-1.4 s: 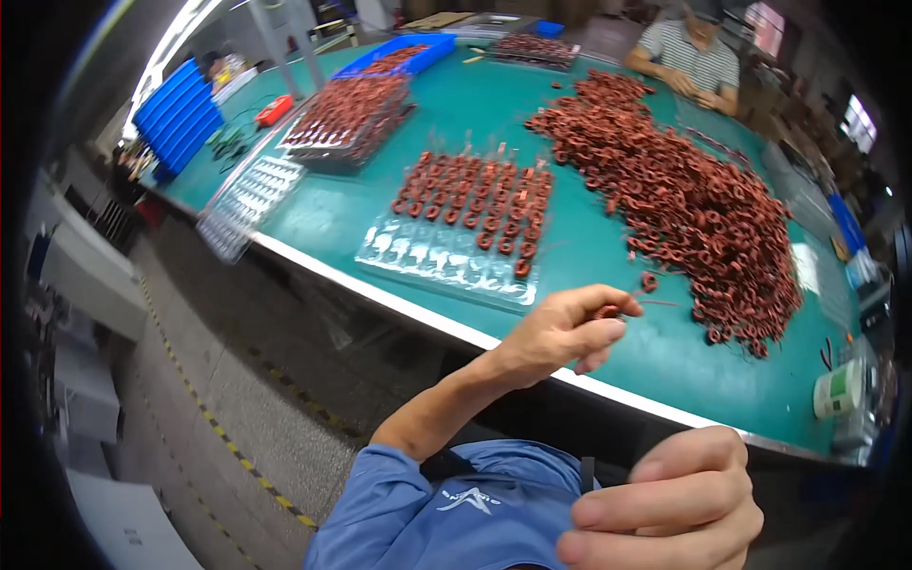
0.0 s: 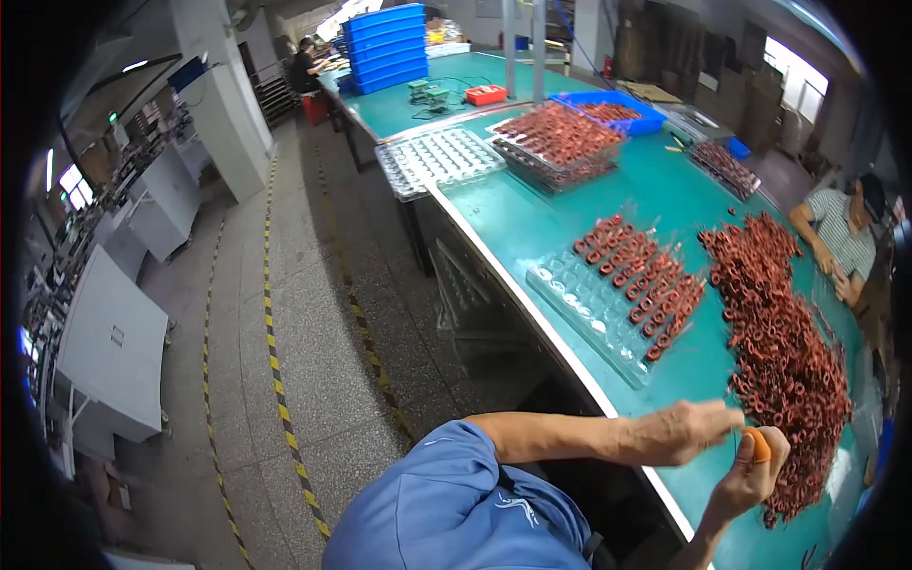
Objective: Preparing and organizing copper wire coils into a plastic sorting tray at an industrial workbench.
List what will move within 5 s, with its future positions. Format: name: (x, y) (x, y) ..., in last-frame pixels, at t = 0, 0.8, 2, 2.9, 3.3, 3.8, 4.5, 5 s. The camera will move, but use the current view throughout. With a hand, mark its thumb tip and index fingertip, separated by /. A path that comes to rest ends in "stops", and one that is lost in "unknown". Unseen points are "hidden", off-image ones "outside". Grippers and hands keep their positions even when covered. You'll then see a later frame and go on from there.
copper wire ring coil: hidden (685, 368) (684, 417) (672, 409) (677, 419) (675, 427) (660, 409) (663, 422)
left hand: (718, 444)/(739, 420) (704, 373)/(700, 377) (696, 431)/(702, 410) (686, 413)/(682, 415) (683, 426)/(692, 410) (680, 443)/(684, 421) (676, 411)/(674, 414) (672, 421)/(671, 426)
right hand: (749, 433)/(752, 432) (734, 399)/(725, 388) (734, 404)/(721, 415) (722, 426)/(719, 416) (703, 425)/(693, 428) (700, 430)/(694, 437) (705, 427)/(698, 425) (684, 427)/(704, 414)

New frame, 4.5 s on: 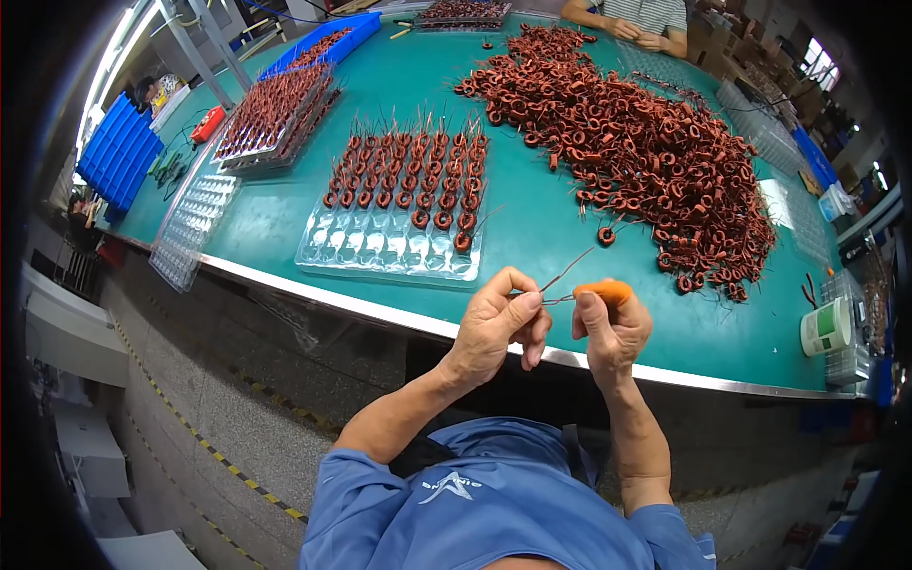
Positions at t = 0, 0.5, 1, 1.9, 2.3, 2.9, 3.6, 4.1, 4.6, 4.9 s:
copper wire ring coil: (519, 299) (536, 306) (398, 207) (398, 218) stops
copper wire ring coil: (606, 237) (606, 237) (610, 227) (515, 251) (526, 267) (546, 298) (525, 277) (518, 275) (525, 282) (518, 290)
left hand: (534, 295)/(537, 298) (542, 304)/(547, 307) (397, 201)/(393, 198) (528, 247)/(544, 244) (550, 275)/(561, 291) (554, 306)/(562, 281) (545, 282)/(543, 279) (534, 283)/(537, 268) (538, 293)/(539, 272) (531, 300)/(531, 278)
right hand: (585, 289)/(578, 287) (564, 298)/(578, 271) (609, 235)/(619, 224) (564, 275)/(577, 238) (569, 280)/(571, 270) (577, 278)/(577, 268) (587, 277)/(575, 272) (596, 277)/(573, 266) (566, 282)/(551, 292) (576, 265)/(553, 290)

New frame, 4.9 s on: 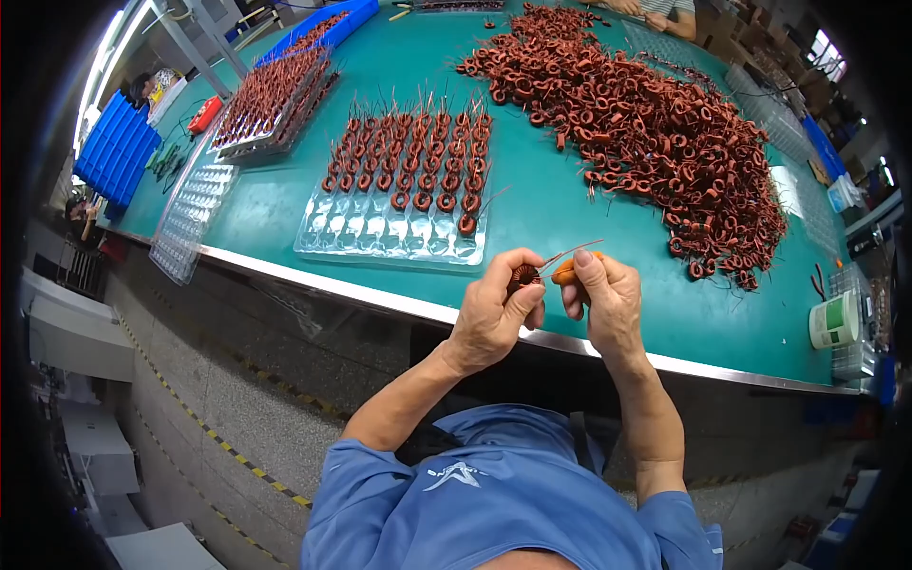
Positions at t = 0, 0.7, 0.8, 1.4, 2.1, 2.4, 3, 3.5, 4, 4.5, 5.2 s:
copper wire ring coil: (524, 276) (505, 289) (509, 287) (537, 293) (528, 293) (523, 292) (524, 305) (509, 304) (471, 287) (477, 292) (375, 200)
left hand: (538, 287)/(538, 264) (522, 286)/(533, 279) (519, 286)/(532, 281) (541, 310)/(543, 283) (526, 332)/(522, 310) (526, 297)/(531, 282) (533, 301)/(549, 298) (523, 299)/(525, 274) (486, 284)/(487, 281) (492, 293)/(495, 288) (370, 193)/(366, 190)
right hand: (586, 251)/(561, 276) (560, 282)/(552, 282) (563, 281)/(557, 275) (562, 283)/(554, 298) (542, 300)/(544, 311) (554, 286)/(551, 298) (548, 289)/(552, 285) (555, 282)/(563, 263) (523, 287)/(531, 263) (510, 294)/(521, 272) (624, 204)/(627, 186)

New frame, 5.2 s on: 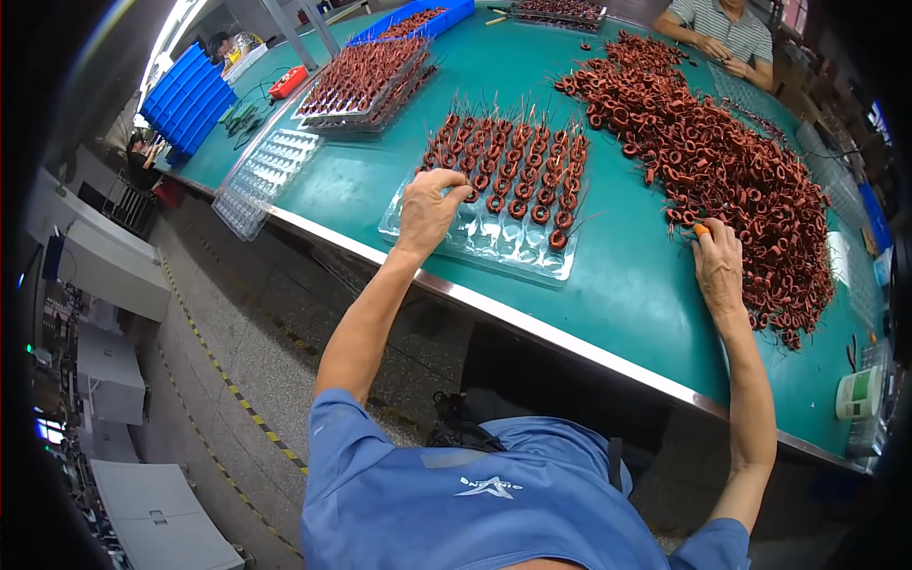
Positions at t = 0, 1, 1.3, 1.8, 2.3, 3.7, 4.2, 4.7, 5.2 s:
copper wire ring coil: hidden (618, 277) (615, 291) (613, 285) (604, 290) (609, 297) (607, 320) (613, 324) (622, 315)
left hand: (467, 188)/(463, 184) (622, 280)/(626, 269) (624, 306)/(631, 292) (617, 295)/(625, 266) (616, 299)/(621, 285) (623, 309)/(627, 297) (624, 327)/(628, 323) (620, 327)/(624, 330) (628, 322)/(627, 296)
right hand: (696, 245)/(702, 229) (638, 272)/(633, 265) (658, 290)/(652, 269) (648, 283)/(652, 275) (654, 281)/(641, 284) (666, 296)/(646, 300) (658, 308)/(648, 314) (658, 314)/(651, 304) (644, 315)/(636, 322)

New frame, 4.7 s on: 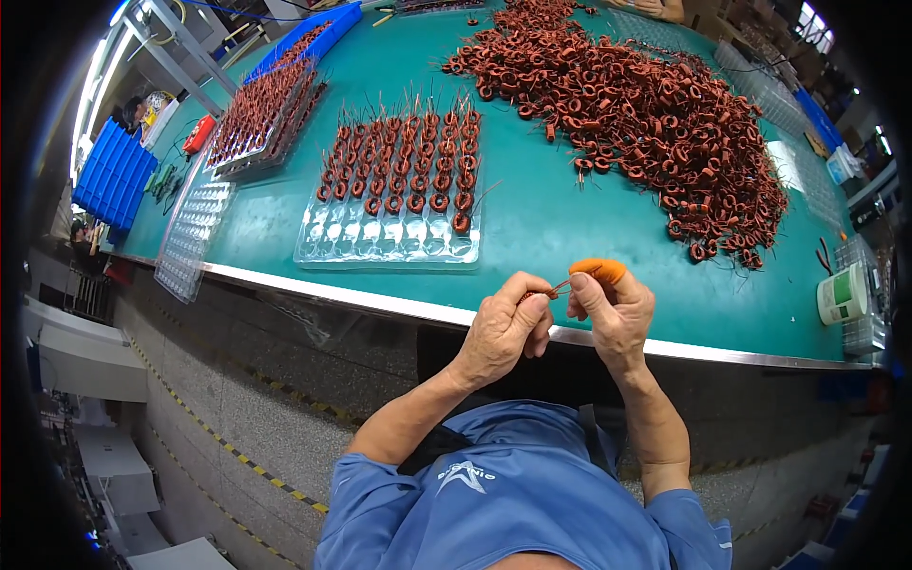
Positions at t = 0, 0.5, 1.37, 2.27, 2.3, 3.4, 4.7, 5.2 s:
copper wire ring coil: (534, 296) (544, 284) hidden (513, 274) (512, 272) (479, 262) (355, 207) (347, 211)
left hand: (542, 298)/(551, 299) (551, 290)/(544, 263) (531, 311)/(547, 295) (516, 279)/(520, 259) (513, 275)/(520, 255) (491, 259)/(495, 247) (363, 201)/(360, 199) (462, 214)/(460, 186)
right hand: (580, 274)/(571, 265) (567, 278)/(563, 286) (567, 278)/(560, 297) (548, 262)/(540, 279) (547, 262)/(539, 278) (555, 255)/(556, 244) (595, 189)/(589, 187) (601, 186)/(602, 181)

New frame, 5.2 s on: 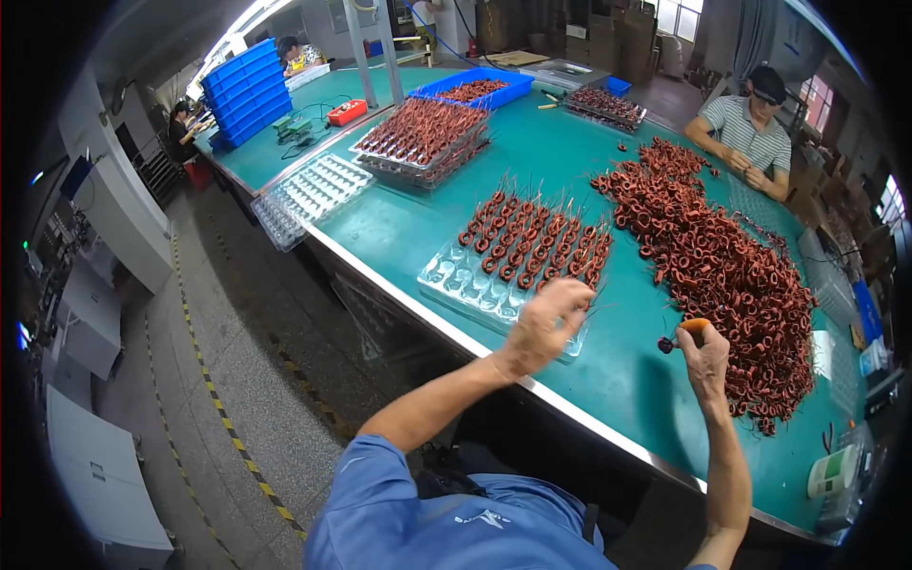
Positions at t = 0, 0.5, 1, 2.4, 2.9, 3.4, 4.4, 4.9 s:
copper wire ring coil: (665, 345) (619, 359) hidden (611, 356) (605, 368) (598, 382) (609, 404) (607, 425)
left hand: (581, 314)/(590, 293) (630, 363)/(631, 352) (637, 347)/(646, 357) (619, 365)/(623, 356) (628, 361)/(631, 378) (607, 387)/(612, 384) (621, 405)/(620, 395) (603, 441)/(614, 417)
right hand: (680, 333)/(682, 329) (649, 349)/(648, 340) (646, 365)/(655, 369) (659, 355)/(643, 365) (655, 366)/(647, 376) (626, 386)/(631, 385) (645, 400)/(638, 407) (633, 412)/(626, 426)

